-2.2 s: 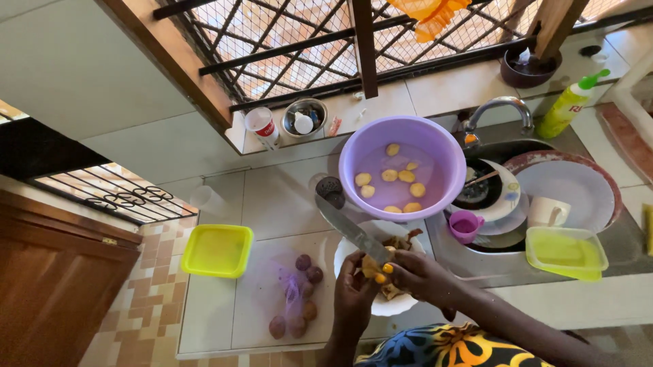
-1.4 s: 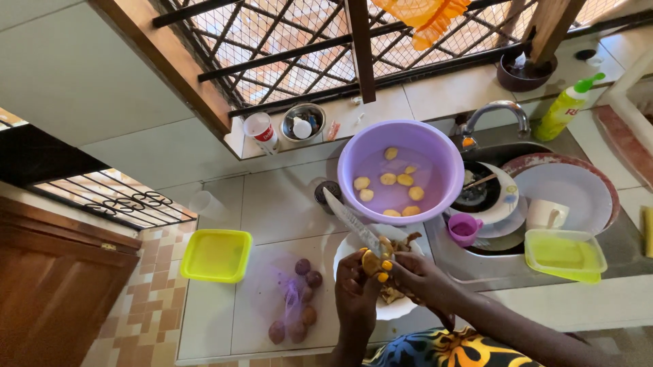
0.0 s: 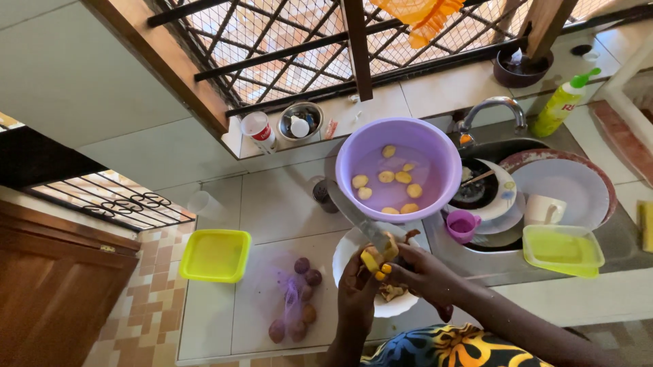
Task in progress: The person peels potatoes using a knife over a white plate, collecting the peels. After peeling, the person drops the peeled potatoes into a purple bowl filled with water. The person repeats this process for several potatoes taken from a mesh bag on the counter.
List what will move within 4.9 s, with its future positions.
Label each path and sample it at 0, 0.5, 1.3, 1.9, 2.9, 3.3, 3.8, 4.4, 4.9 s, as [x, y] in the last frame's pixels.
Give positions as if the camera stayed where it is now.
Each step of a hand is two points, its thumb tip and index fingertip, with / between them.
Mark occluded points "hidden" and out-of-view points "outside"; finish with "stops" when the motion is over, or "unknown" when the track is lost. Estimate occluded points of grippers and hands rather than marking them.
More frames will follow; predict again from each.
large kitchen knife: [375, 236] [367, 261] [375, 249] [372, 247] [366, 265] [378, 243] [373, 249] [381, 244] [372, 250]
yellow-fleshed potato: [371, 260] [369, 269] [374, 272] [375, 265] [373, 262] [375, 269] [377, 273] [378, 265] [376, 266]
left hand: [383, 271]/[371, 246] [377, 270]/[372, 262] [382, 282]/[375, 260] [381, 273]/[381, 247] [381, 270]/[365, 250] [376, 280]/[369, 251] [377, 283]/[380, 264] [380, 271]/[377, 250] [375, 267]/[377, 252]
right hand: [385, 265]/[373, 254] [385, 267]/[396, 276] [384, 280]/[375, 265] [387, 265]/[391, 279] [387, 267]/[404, 271] [394, 251]/[402, 269] [385, 282]/[380, 266] [386, 274]/[381, 246] [382, 267]/[396, 274]

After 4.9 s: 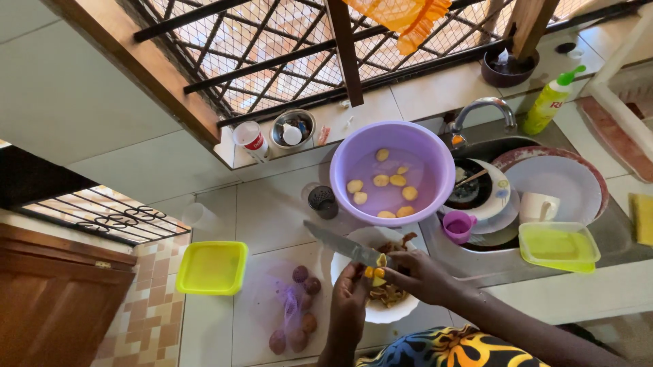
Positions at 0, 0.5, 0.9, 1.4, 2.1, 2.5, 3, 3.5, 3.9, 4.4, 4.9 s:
large kitchen knife: [367, 256] [373, 246] [370, 250] [373, 252] [375, 255] [377, 247] [371, 248] [370, 248] [373, 247] [375, 246] [369, 254]
left hand: [371, 273]/[373, 258] [373, 286]/[365, 256] [381, 286]/[365, 260] [373, 291]/[367, 264] [372, 284]/[372, 258] [380, 286]/[374, 264] [367, 278]/[373, 261] [381, 285]/[365, 262] stops
right hand: [378, 273]/[392, 280] [379, 267]/[385, 274] [379, 280]/[376, 274] [388, 271]/[379, 279] [388, 273]/[372, 278] [389, 285]/[387, 281] [390, 274]/[376, 272] [384, 276]/[374, 273] [385, 273]/[381, 274] [379, 275]/[367, 261] [382, 273]/[377, 282]

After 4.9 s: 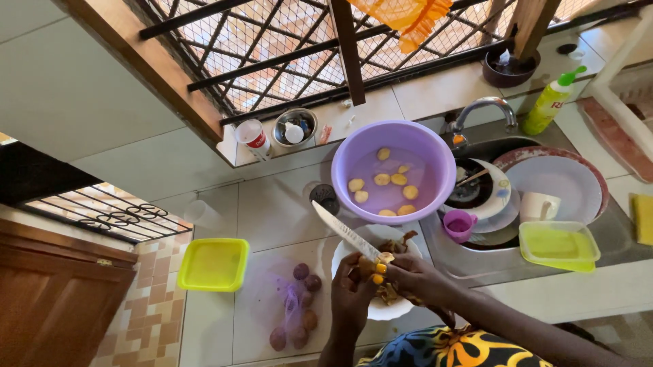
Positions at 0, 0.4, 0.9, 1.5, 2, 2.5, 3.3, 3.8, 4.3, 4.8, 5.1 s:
large kitchen knife: [369, 251] [376, 246] [375, 242] [367, 256] [376, 245] [368, 244] [382, 243] [373, 250] stops
left hand: [380, 277]/[365, 255] [376, 288]/[369, 253] [376, 277]/[364, 249] [370, 271]/[355, 255] [365, 288]/[364, 255] [371, 275]/[356, 249] [366, 286]/[362, 254] [364, 293]/[366, 260] [369, 289]/[371, 257] [378, 284]/[376, 252] [384, 281]/[372, 251]
right hand: [382, 270]/[377, 279] [387, 267]/[375, 272] [382, 272]/[388, 273] [382, 259]/[388, 280] [379, 279]/[372, 268] [379, 262]/[371, 265] [388, 259]/[380, 269] [384, 284]/[374, 265] [383, 281]/[374, 257] [385, 274]/[388, 275] [390, 264]/[385, 262]

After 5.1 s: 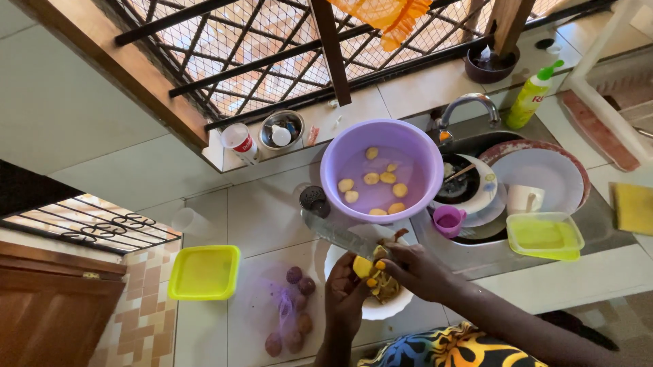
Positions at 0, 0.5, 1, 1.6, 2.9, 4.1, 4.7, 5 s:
large kitchen knife: [363, 248] [364, 255] [381, 242] [469, 236] [451, 256] [433, 274] [368, 285] [380, 277]
yellow-fleshed potato: [364, 267] [363, 263] [357, 258] [360, 246] [373, 176] stops
brown potato: hidden hidden hidden hidden hidden [246, 321] [333, 313] [375, 300]
left hand: [375, 280]/[363, 251] [377, 269]/[364, 247] [357, 271]/[351, 241] [353, 251]/[358, 230] [282, 302]/[278, 302] [260, 323]/[237, 316] [336, 331]/[323, 301] [374, 314]/[369, 283]
right hand: [380, 263]/[375, 262] [380, 266]/[382, 258] [391, 241]/[381, 263] [480, 239]/[488, 268] [458, 270]/[462, 285] [439, 287]/[445, 311] [375, 323]/[377, 284] [381, 322]/[376, 288]

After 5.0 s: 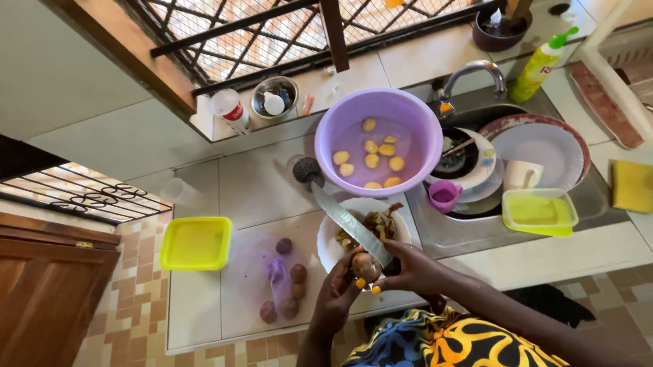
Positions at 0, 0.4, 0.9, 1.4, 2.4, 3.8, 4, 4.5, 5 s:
large kitchen knife: [372, 245] [379, 238] [355, 247] [378, 239] [435, 229] [362, 204] [359, 206] [361, 208] [352, 221]
brown potato: [366, 267] [376, 261] [366, 245] [347, 257] [346, 255] hidden hidden hidden hidden
left hand: [365, 280]/[361, 250] [376, 277]/[373, 245] [364, 255]/[367, 244] [347, 270]/[340, 243] [270, 263]/[274, 267] [362, 247]/[358, 221] [362, 242]/[355, 218] [367, 245]/[357, 218] [370, 248]/[354, 237]
right hand: [372, 288]/[368, 255] [380, 283]/[369, 240] [368, 256]/[382, 270] [382, 230]/[396, 263] [442, 230]/[441, 259] [371, 241]/[366, 231] [368, 236]/[358, 225] [371, 228]/[365, 236] [368, 236]/[367, 245]

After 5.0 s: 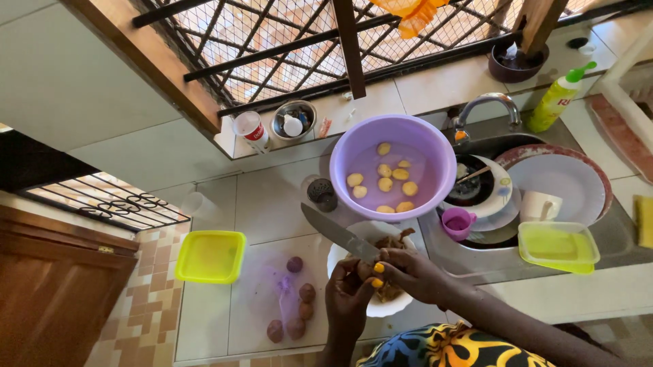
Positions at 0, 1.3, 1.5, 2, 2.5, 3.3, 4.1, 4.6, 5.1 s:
large kitchen knife: [362, 250] [361, 253] [367, 245] [359, 254] [367, 245] [361, 254] [363, 250] [374, 239] [369, 244]
right hand: [377, 265]/[376, 275] [375, 268]/[379, 282] [378, 270]/[372, 273] [374, 270]/[366, 273] [377, 280]/[365, 268] [375, 281]/[370, 287] [378, 268]/[365, 266] [382, 266]/[383, 266] [380, 276]/[384, 280]

